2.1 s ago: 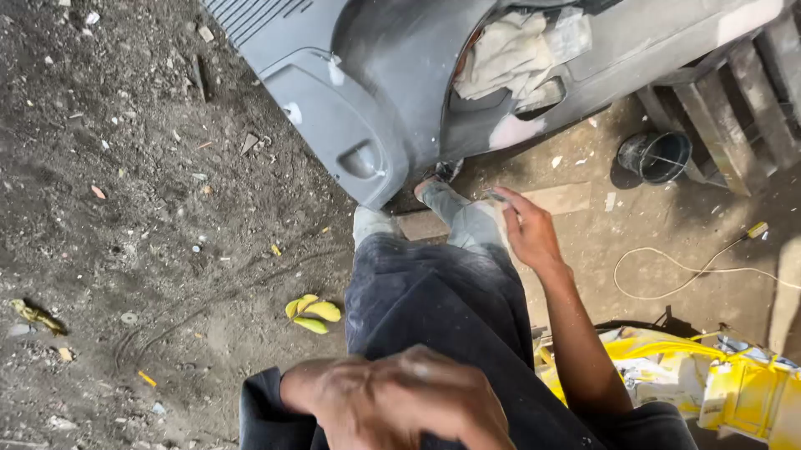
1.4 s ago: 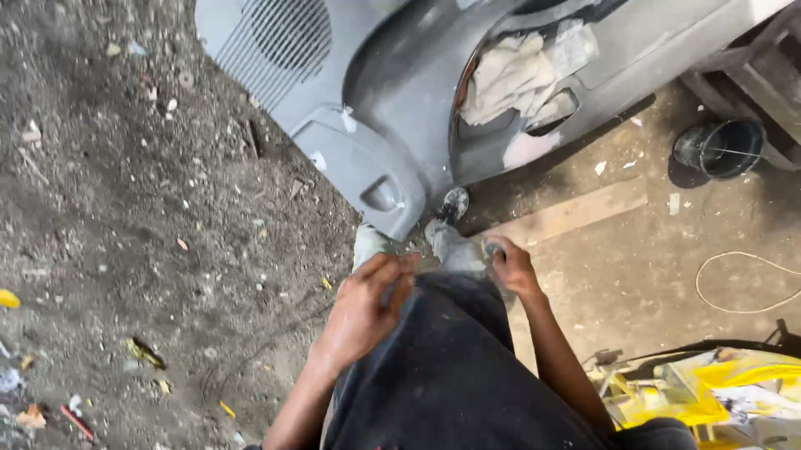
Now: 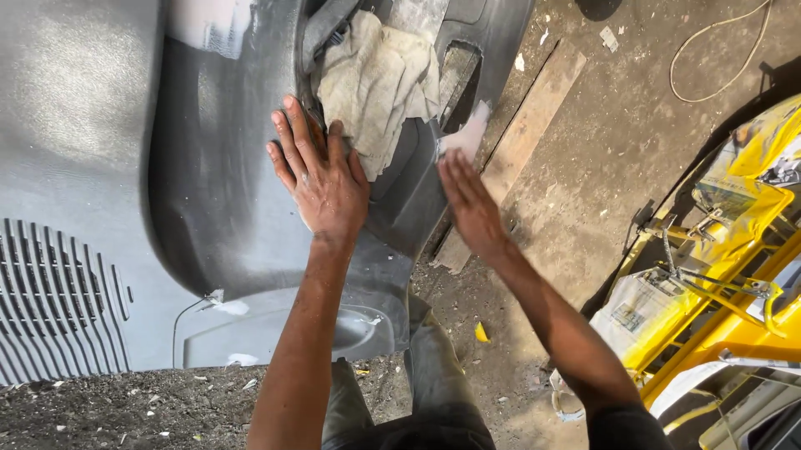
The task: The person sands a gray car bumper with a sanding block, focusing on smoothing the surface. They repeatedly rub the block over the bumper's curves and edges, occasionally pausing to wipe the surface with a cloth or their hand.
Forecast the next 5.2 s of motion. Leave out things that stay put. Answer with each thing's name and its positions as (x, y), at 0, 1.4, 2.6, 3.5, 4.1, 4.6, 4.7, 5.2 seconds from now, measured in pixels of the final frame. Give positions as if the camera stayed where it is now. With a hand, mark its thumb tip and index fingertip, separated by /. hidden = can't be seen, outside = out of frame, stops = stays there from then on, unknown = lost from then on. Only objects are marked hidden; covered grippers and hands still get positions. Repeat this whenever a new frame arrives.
dark sanding block: hidden (438, 166) (433, 169) (391, 164) stops
light gray folded sandpaper: hidden hidden hidden outside (497, 108) (450, 148) stops
right hand: (478, 179)/(455, 145) (468, 185)/(446, 158) (449, 203)/(426, 168) (402, 5)/outside (500, 117)/(501, 83) (464, 193)/(444, 154) (463, 182)/(448, 153) (454, 191)/(441, 159)

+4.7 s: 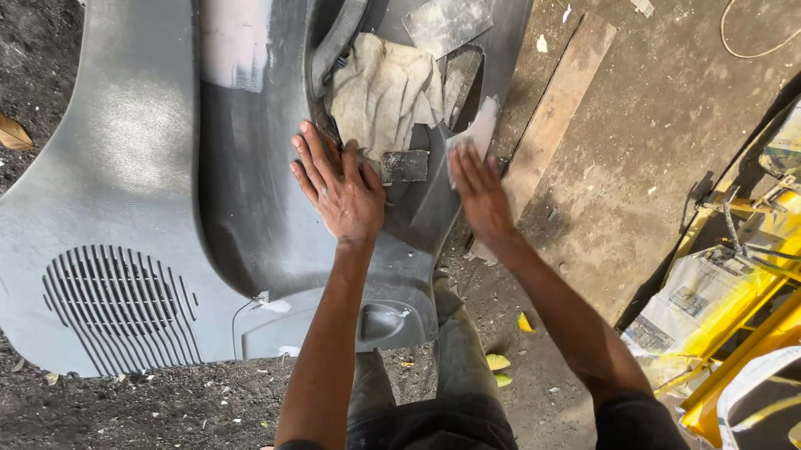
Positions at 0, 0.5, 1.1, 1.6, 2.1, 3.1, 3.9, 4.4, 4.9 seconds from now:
light gray folded sandpaper: (459, 148) (458, 151) (501, 112) (464, 166) (471, 117) (493, 128) (464, 185) (491, 109) (465, 146)
right hand: (475, 177)/(455, 151) (467, 186)/(450, 157) (489, 102)/(498, 103) (469, 143)/(477, 154) (460, 114)/(475, 120) (481, 117)/(490, 129) (461, 166)/(469, 171) (487, 96)/(493, 106) (452, 172)/(468, 143)

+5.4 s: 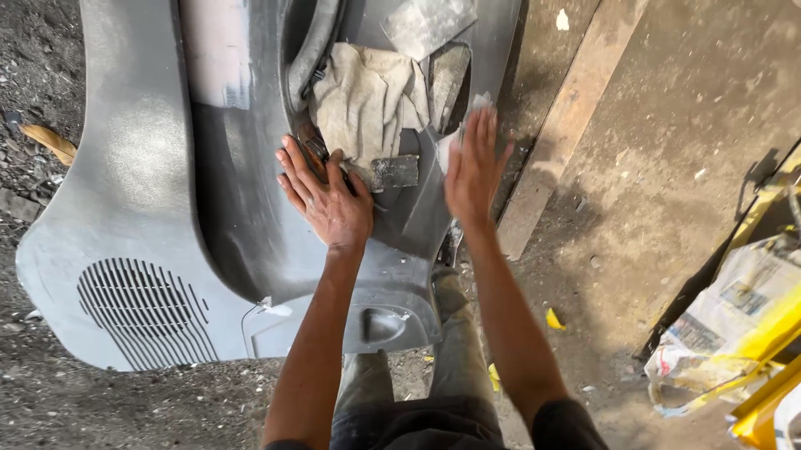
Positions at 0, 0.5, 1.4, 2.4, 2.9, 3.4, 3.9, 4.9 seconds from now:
light gray folded sandpaper: (482, 106) (457, 167) (493, 73) (467, 128) (501, 142) (450, 171) (472, 101) (434, 186)
right hand: (451, 151)/(472, 120) (436, 191)/(453, 160) (467, 106)/(486, 77) (449, 156)/(463, 126) (497, 142)/(518, 116) (481, 189)/(446, 156) (486, 140)/(463, 102) (425, 212)/(433, 180)

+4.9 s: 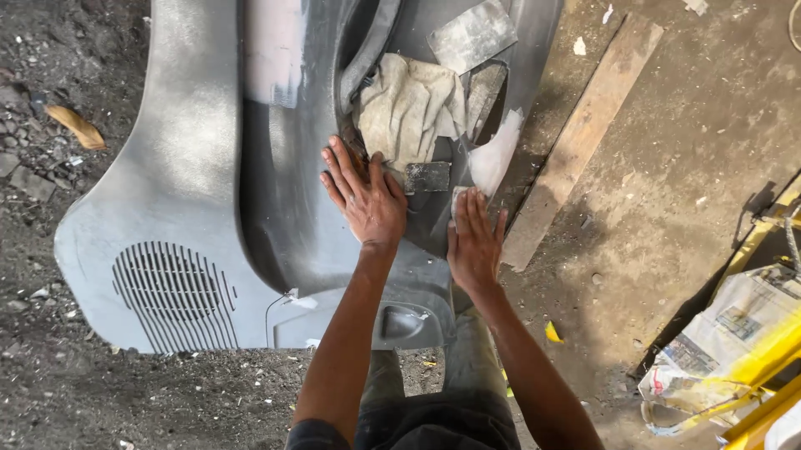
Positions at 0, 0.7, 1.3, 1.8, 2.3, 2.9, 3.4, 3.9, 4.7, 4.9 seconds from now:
light gray folded sandpaper: (464, 199) (469, 176) (469, 199) (481, 146) (471, 194) (483, 135) (481, 206) (514, 123) (507, 128) (505, 129)
right hand: (453, 222)/(464, 193) (452, 200)/(468, 170) (456, 211)/(471, 184) (459, 172)/(476, 141) (454, 210)/(470, 180) (463, 169)/(480, 140) (466, 209)/(484, 182) (487, 158)/(509, 132) (474, 183)/(496, 156) (483, 152)/(505, 127)

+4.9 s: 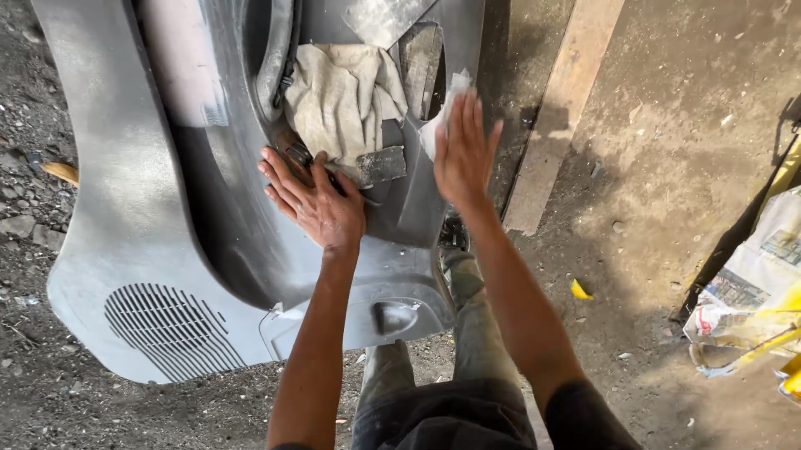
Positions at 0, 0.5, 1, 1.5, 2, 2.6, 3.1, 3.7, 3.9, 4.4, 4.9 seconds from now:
light gray folded sandpaper: (461, 95) hidden hidden hidden (510, 101) (443, 145) (458, 55) (498, 107) (442, 163) (450, 122) (451, 174)
right hand: (442, 125)/(461, 92) (441, 147)/(462, 113) (439, 181)/(459, 149) (464, 101)/(486, 76) (516, 90)/(499, 108) (428, 173)/(437, 140) (453, 85)/(457, 60) (487, 98)/(496, 88) (439, 181)/(438, 159) (446, 141)/(445, 118) (451, 158)/(463, 162)

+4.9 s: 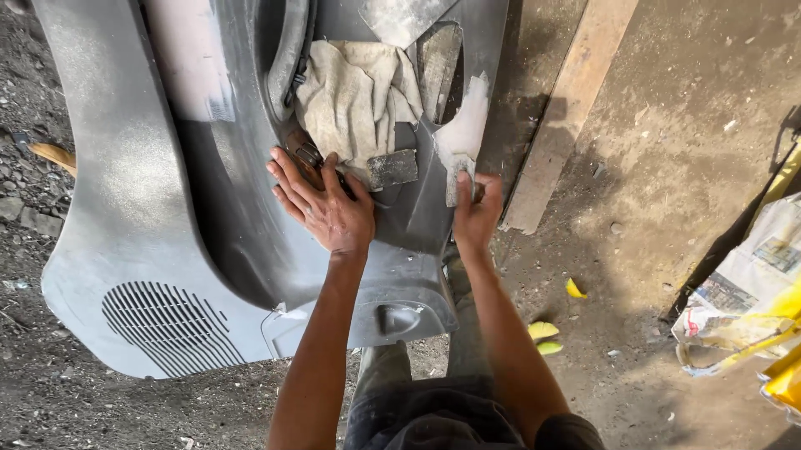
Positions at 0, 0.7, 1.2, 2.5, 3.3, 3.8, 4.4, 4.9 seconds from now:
dark sanding block: (393, 169) (393, 169) (393, 169) (393, 169) (423, 188) (460, 128) (473, 85) (442, 138)
light gray folded sandpaper: (459, 179) (467, 174) (475, 103) (389, 138) stops
right hand: (464, 166)/(475, 170) (472, 149)/(481, 154) (477, 99)/(485, 102) (387, 176)/(395, 142) (425, 188)/(434, 187) (480, 148)/(457, 126) (502, 113)/(469, 79) (478, 151)/(451, 128)

